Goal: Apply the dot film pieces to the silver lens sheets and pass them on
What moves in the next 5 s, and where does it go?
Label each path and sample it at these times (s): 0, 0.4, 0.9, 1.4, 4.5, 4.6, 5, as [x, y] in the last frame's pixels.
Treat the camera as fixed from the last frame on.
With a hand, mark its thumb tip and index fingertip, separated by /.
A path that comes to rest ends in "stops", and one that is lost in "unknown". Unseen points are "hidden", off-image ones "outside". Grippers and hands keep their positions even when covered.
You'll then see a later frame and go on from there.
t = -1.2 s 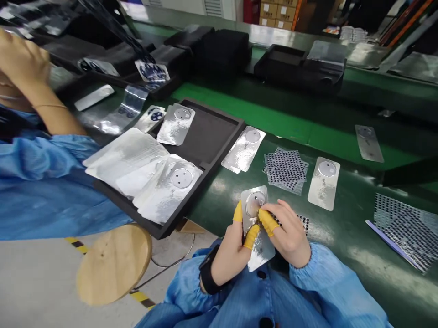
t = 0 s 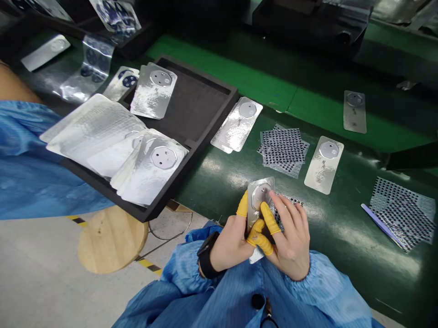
silver lens sheet: [260, 219] [265, 224] [265, 218] [223, 191] [266, 193] [258, 218] [262, 226]
clear film with black dots: [293, 202] [293, 202] [293, 202] [274, 213] hidden hidden [253, 192]
left hand: [264, 228]/[256, 187] [270, 229]/[253, 183] [267, 227]/[258, 186] [230, 198]/[232, 180] [274, 223]/[267, 185] [272, 222]/[267, 184] [273, 222]/[263, 185]
right hand: [261, 233]/[259, 209] [270, 236]/[267, 209] [267, 231]/[265, 209] [271, 219]/[270, 202] unknown

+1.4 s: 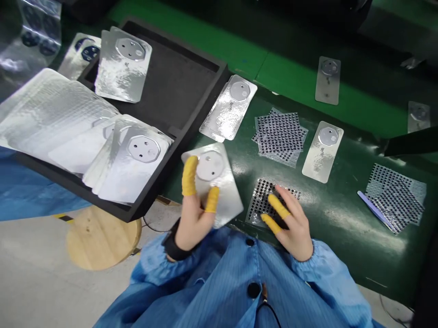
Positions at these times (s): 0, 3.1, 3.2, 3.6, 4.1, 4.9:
silver lens sheet: [215, 185] [262, 185] [254, 212] [259, 221] [259, 216] [258, 221]
clear film with black dots: [271, 205] hidden hidden [248, 185] stops
left hand: [224, 192]/[224, 172] [272, 217]/[263, 176] [271, 217]/[263, 175] [271, 217]/[259, 177] [266, 211]/[259, 175] [275, 216]/[268, 176]

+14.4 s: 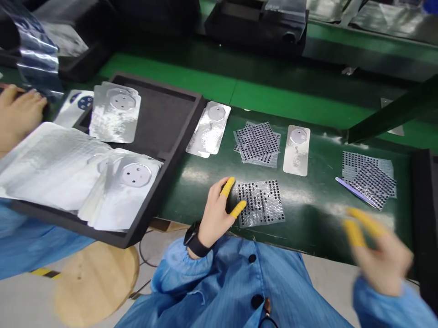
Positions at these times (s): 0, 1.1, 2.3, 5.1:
clear film with black dots: [261, 202] [255, 203] [272, 192] [306, 201]
silver lens sheet: [392, 117] [392, 117] [392, 117] [277, 188]
left hand: [238, 197]/[234, 181] [254, 218]/[256, 209] unknown
right hand: [316, 221]/[315, 205] [259, 214]/[250, 208] [274, 201]/[267, 196] [320, 173]/[311, 171]

